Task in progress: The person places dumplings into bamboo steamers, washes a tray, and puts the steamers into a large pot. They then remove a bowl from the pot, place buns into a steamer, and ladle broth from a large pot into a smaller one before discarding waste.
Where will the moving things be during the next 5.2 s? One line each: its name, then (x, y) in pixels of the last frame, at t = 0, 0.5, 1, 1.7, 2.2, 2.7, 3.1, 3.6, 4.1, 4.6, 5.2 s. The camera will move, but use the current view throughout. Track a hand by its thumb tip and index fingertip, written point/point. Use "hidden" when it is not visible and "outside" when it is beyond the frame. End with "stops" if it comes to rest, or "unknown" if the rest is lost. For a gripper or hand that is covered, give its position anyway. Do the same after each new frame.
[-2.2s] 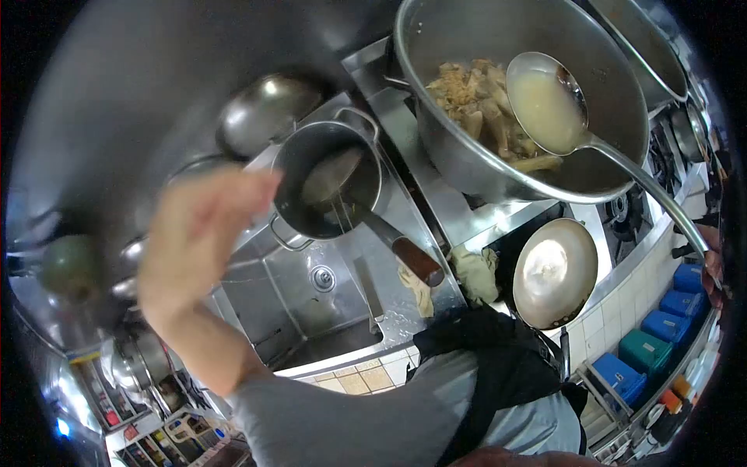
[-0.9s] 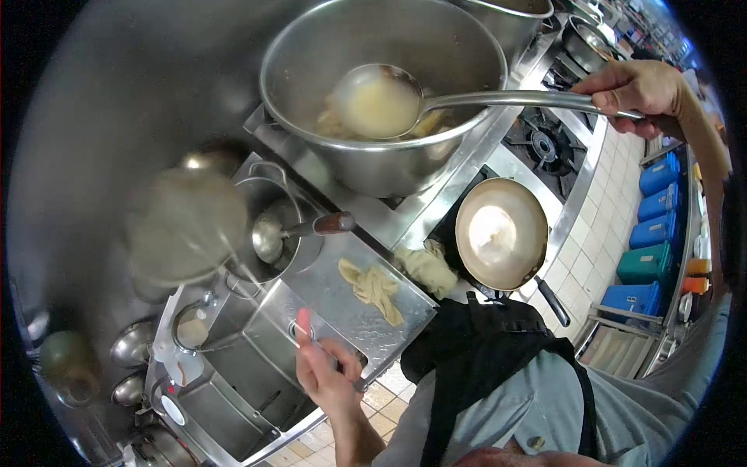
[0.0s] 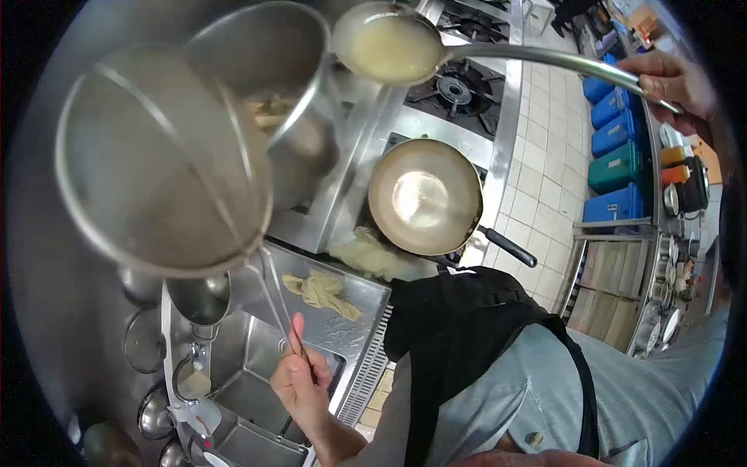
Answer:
long steel ladle: (388, 43) (461, 160) (448, 163) (421, 101) (224, 114) (233, 141) (248, 108) (232, 31) outside (494, 34) (465, 41)
wire mesh strainer: (163, 161) (378, 212) (424, 206) (422, 194) (426, 197) (440, 195) (433, 187) (442, 194) stops
large steel stockpot with bones: (271, 99) (271, 99) (271, 99) (271, 99) (271, 99) (271, 99) (271, 99) (271, 99) (271, 99) (241, 120) (243, 131)
left hand: (286, 355)/(312, 367) (366, 349)/(356, 332) (394, 303)/(381, 290) (383, 281)/(374, 268) (362, 272)/(357, 257) (359, 261)/(356, 241) (365, 264)/(355, 230) (114, 101)/(97, 103) outside (182, 29)/(166, 42) (174, 76)/(160, 87)
right hand: (636, 80)/(614, 80) (600, 182)/(588, 178) (566, 202)/(555, 187) (604, 201)/(592, 163) (427, 2)/outside (318, 30)/(296, 35) (394, 18)/(364, 6) (441, 109)/(432, 88) (529, 154)/(522, 140) (516, 164)/(519, 153) (533, 210)/(535, 183)

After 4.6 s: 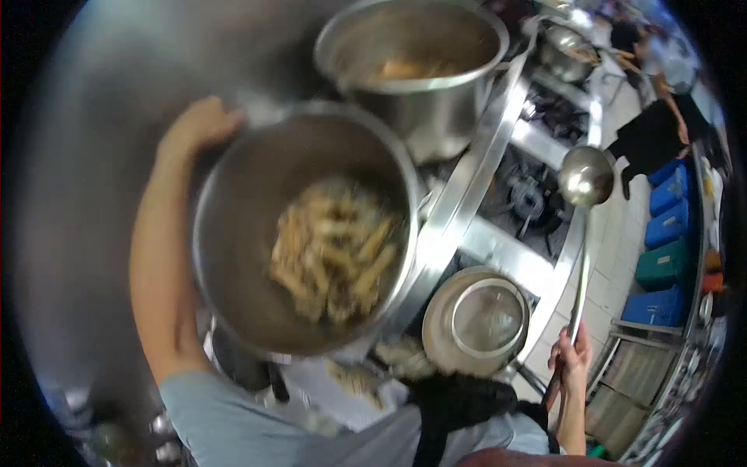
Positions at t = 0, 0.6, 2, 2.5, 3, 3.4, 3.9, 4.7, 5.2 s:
long steel ladle: (586, 176) (557, 191) (356, 347) (339, 336) (332, 358) (348, 358) (435, 359) (504, 360) (514, 335)
large steel stockpot with bones: (307, 231) (310, 235) (341, 313) (328, 330) (319, 317) (325, 317) (351, 292) (357, 277) (357, 289)
left hand: (239, 117)/(222, 123) (233, 166)/(219, 170) (213, 169)/(199, 174) (220, 243)/(211, 243) (220, 224)/(205, 223) (223, 219)/(204, 212) (245, 158)/(217, 142) (249, 142)/(221, 130) (249, 145)/(219, 132)
right hand: (562, 338)/(571, 316) (559, 385)/(573, 356) (522, 425)/(502, 393) (478, 425)/(468, 384) outside/(457, 434) outside/(496, 462) outside outside/(540, 449) (536, 457)/(551, 427)

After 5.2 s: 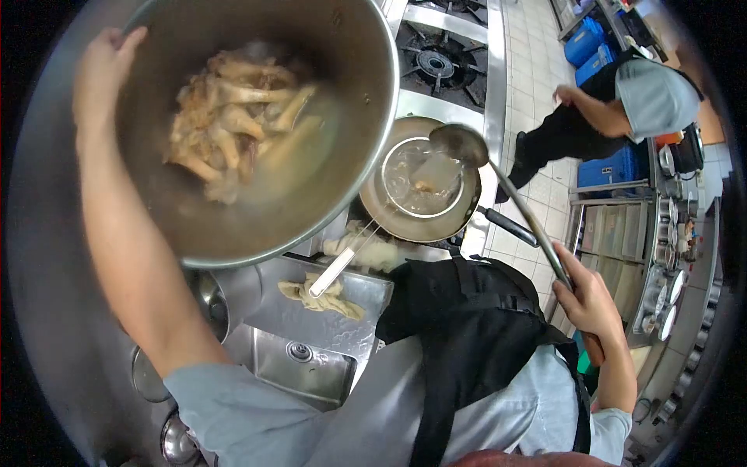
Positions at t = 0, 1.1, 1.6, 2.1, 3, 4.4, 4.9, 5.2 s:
long steel ladle: (459, 145) hidden (245, 190) (262, 157) (432, 138) (446, 164) (445, 147) (447, 124)
large steel stockpot with bones: (254, 120) hidden (259, 134) (261, 132) (231, 107) (228, 122) stops

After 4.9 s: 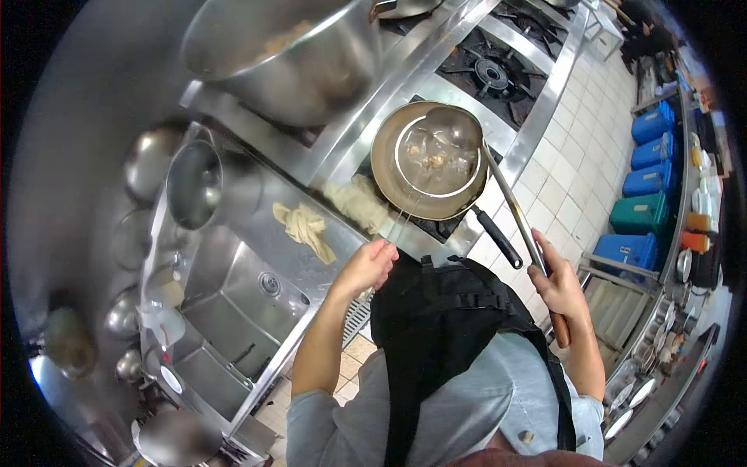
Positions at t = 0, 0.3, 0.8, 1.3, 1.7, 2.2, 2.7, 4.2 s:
long steel ladle: (453, 130) (460, 109) (431, 142) (334, 407) outside outside outside outside
wire mesh strainer: (438, 155) (437, 162) (350, 248) (390, 460) outside outside outside outside
left hand: (392, 247)/(394, 260) (424, 267)/(428, 279) (401, 360)/(411, 363) (455, 456)/(462, 448) outside outside outside outside
right hand: (535, 273)/(536, 235) (553, 256)/(552, 218) (567, 294)/(566, 251) (482, 367)/(453, 352) (434, 444)/(411, 437) outside outside outside

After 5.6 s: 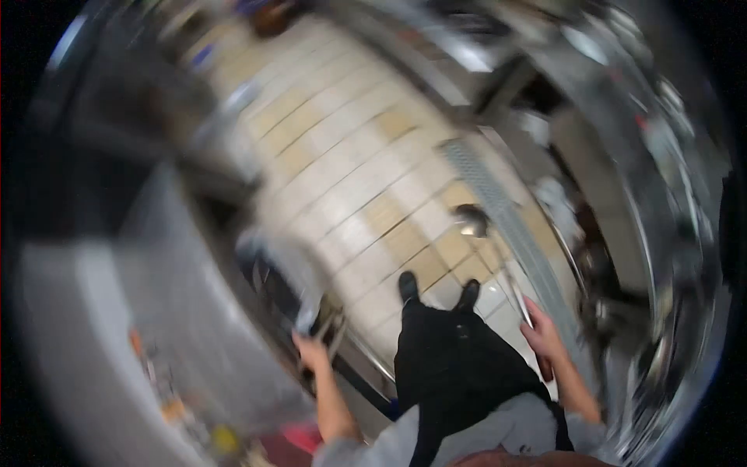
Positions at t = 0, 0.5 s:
long steel ladle: (472, 221) (637, 240)
left hand: (311, 338)/(295, 328) (408, 286)/(404, 272)
right hand: (524, 325)/(525, 297) (590, 357)/(604, 337)

